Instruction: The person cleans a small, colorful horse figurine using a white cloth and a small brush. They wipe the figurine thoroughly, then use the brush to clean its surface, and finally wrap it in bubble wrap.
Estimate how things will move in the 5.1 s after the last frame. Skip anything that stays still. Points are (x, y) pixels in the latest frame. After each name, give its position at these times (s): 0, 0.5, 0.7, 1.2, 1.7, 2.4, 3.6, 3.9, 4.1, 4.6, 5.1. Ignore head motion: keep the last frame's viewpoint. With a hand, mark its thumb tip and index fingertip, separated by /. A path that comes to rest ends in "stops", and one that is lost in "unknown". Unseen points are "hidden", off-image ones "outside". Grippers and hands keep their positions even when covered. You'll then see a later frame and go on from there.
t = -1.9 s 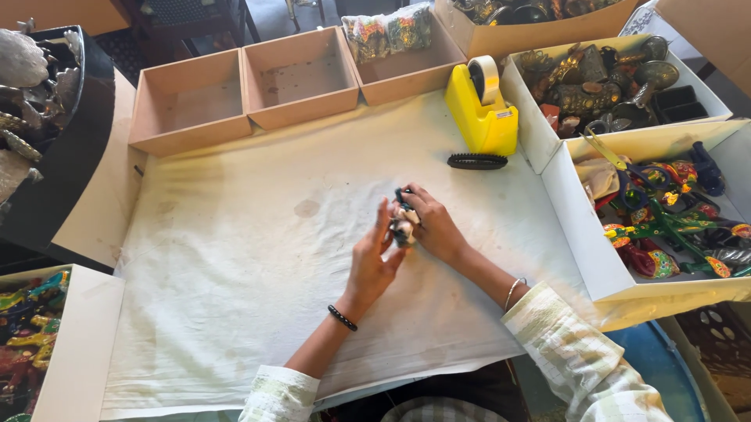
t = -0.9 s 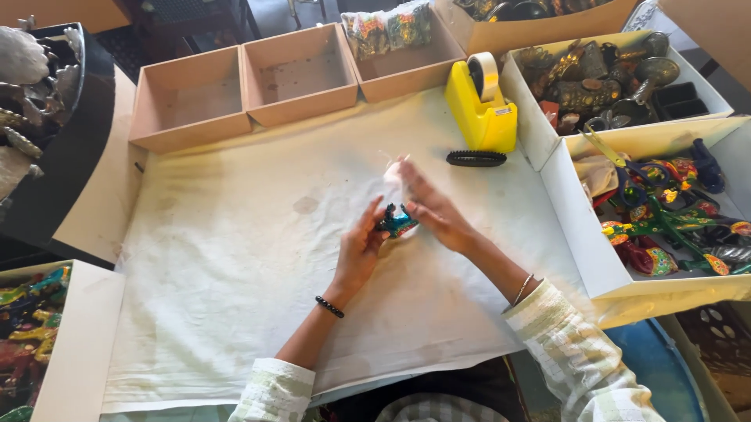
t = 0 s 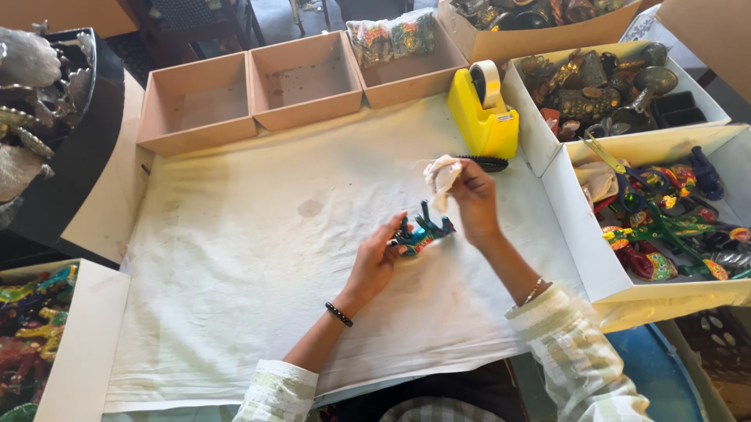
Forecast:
teal painted horse figurine: (419, 234) (407, 235) (416, 241) (403, 232) (405, 227) (388, 195) (361, 196) (361, 196) (361, 196) (365, 199) (362, 204)
small white cloth: (442, 178) (417, 207) (419, 205) (407, 214) (414, 209) (383, 213) (456, 200) (425, 230) (447, 214) stops
small black brush: (481, 164) (481, 164) (481, 164) (481, 164) (481, 164) (481, 164) (481, 164) (481, 164) (468, 159) (413, 168) (375, 179)
left hand: (401, 249)/(407, 214) (390, 245)/(397, 209) (400, 251)/(405, 216) (405, 255)/(392, 213) (416, 255)/(400, 206) (371, 221)/(372, 198) (304, 327)/(284, 294) (228, 385)/(195, 364) (315, 277)/(295, 240) (369, 223)/(353, 187) (370, 220)/(349, 200)
right hand: (446, 176)/(441, 171) (419, 213)/(410, 199) (422, 203)/(425, 206) (407, 222)/(403, 202) (415, 219)/(413, 200) (402, 241)/(372, 235) (463, 189)/(467, 156) (443, 178)/(439, 161) (477, 173)/(471, 150) (412, 179)/(424, 149) (380, 194)/(378, 174)

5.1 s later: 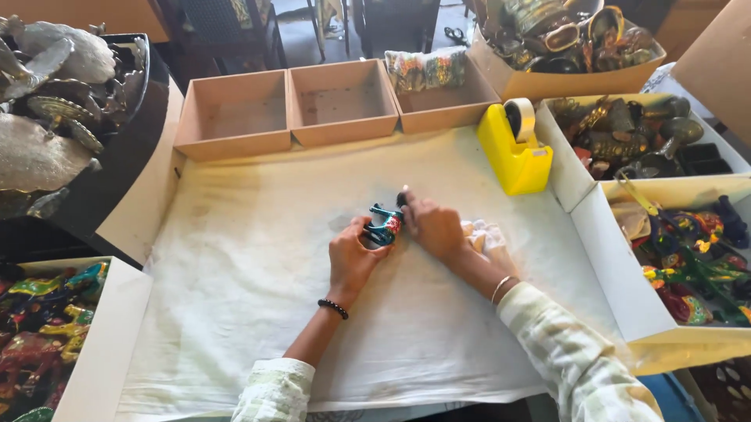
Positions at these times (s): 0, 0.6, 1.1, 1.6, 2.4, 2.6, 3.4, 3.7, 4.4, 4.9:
teal painted horse figurine: (386, 227) (389, 230) (395, 230) (409, 237) (406, 240) (411, 245) (398, 243) (409, 248) (389, 233) (418, 251)
small black brush: (405, 203) (411, 203) (424, 209) (458, 198) (407, 248) (445, 221) (435, 234) (431, 228) stops
left hand: (390, 244)/(369, 223) (393, 250)/(374, 221) (395, 251)/(377, 220) (406, 263)/(389, 233) (406, 268)/(385, 211) (404, 260)/(377, 206) (399, 261)/(368, 205) (406, 269)/(403, 224) (393, 246)/(376, 217) (406, 277)/(420, 243)
right hand: (399, 219)/(399, 199) (402, 215)/(398, 193) (420, 214)/(423, 187) (450, 217)/(452, 185) (418, 255)/(410, 219) (442, 235)/(446, 203) (434, 250)/(429, 210) (426, 246)/(425, 206) stops

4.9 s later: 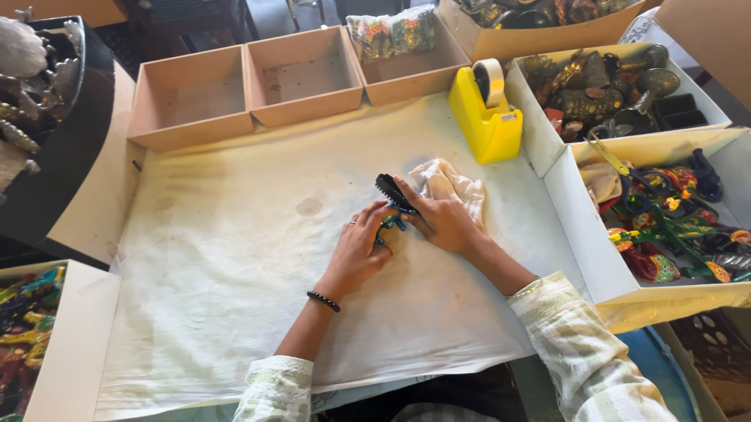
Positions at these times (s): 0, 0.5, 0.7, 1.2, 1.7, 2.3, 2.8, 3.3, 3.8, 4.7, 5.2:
teal painted horse figurine: (390, 223) (386, 215) (384, 213) (375, 210) (375, 211) (376, 213) stops
small black brush: (397, 195) (408, 197) (410, 183) (396, 185) (400, 186) (378, 214) (368, 205) (395, 183) (408, 179) (406, 182) (401, 188)
left hand: (383, 249)/(395, 214) (392, 241)/(367, 190) (391, 248)/(361, 193) (372, 224)/(348, 182) (371, 229)/(358, 222) stops
right hand: (404, 219)/(400, 174) (413, 212)/(406, 173) (411, 204)/(407, 168) (402, 207)/(406, 166) (403, 209)/(414, 167) (389, 235)/(382, 191) (383, 228)/(377, 186) (399, 203)/(402, 164) (411, 197)/(415, 158) (409, 200)/(412, 162) (409, 208)/(410, 168)

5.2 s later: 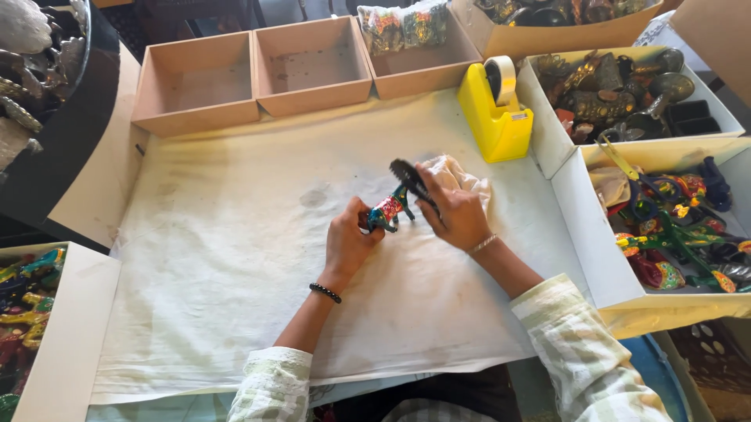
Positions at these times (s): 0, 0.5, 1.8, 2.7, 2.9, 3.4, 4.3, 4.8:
small black brush: (412, 182) (419, 172) (389, 181) (408, 180) (363, 213) (358, 222) (404, 178) (404, 178)
right hand: (419, 202)/(423, 162) (421, 194)/(428, 153) (400, 205)/(403, 165) (417, 203)/(420, 161) (383, 236)/(373, 199) (380, 247)/(370, 210) (412, 197)/(415, 158) (412, 199)/(418, 158)

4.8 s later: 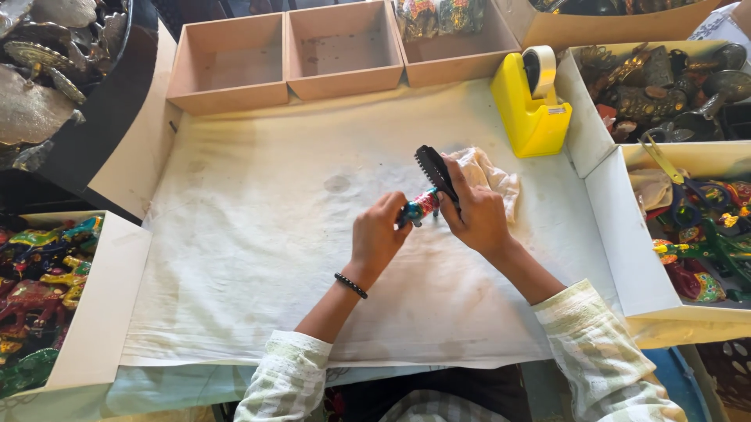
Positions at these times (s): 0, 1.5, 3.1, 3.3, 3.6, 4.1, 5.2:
small white cloth: (486, 178) (486, 178) (471, 172) (472, 166) (430, 170) (424, 207) (442, 218)
small black brush: (437, 173) (432, 186) (541, 167) stops
right hand: (441, 195)/(450, 153) (433, 205)/(437, 162) (478, 182)/(481, 178) (486, 175)/(487, 172) (448, 180)/(450, 177) (433, 220)/(423, 198) (438, 233)/(444, 222)

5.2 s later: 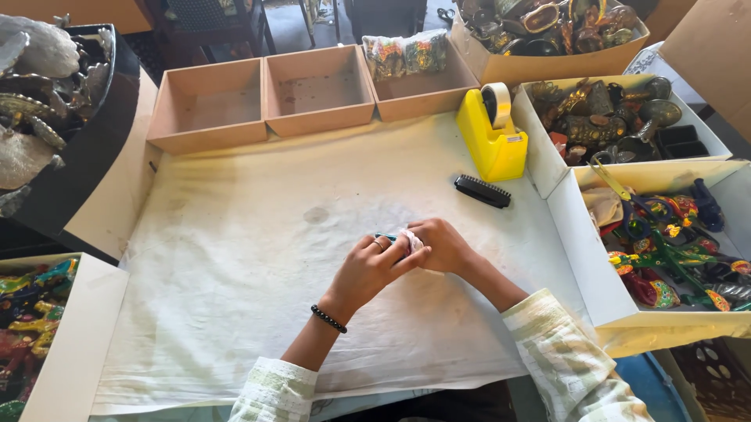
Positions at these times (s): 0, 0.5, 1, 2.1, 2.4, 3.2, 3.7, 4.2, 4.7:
teal painted horse figurine: (394, 244) (394, 250) (368, 221) (408, 220) (424, 248) (392, 226) (378, 226) (382, 226) (393, 232)
small white cloth: (408, 241) (407, 243) (393, 209) (462, 180) (450, 173) (392, 237) (394, 215) (387, 225) (391, 224)
left hand: (401, 256)/(413, 233) (407, 256)/(398, 228) (366, 225)/(371, 211) (375, 244)/(399, 212) (408, 265)/(409, 240) (392, 254)/(373, 225) (383, 250)/(365, 210) (389, 251)/(358, 200) (394, 256)/(379, 209)
right hand: (408, 256)/(412, 245) (404, 239)/(409, 229) (397, 239)/(399, 218) (466, 182)/(463, 171) (468, 180)/(456, 181) (410, 253)/(381, 234) (407, 221)/(396, 212) (395, 231)/(391, 226) (393, 238)/(386, 219)

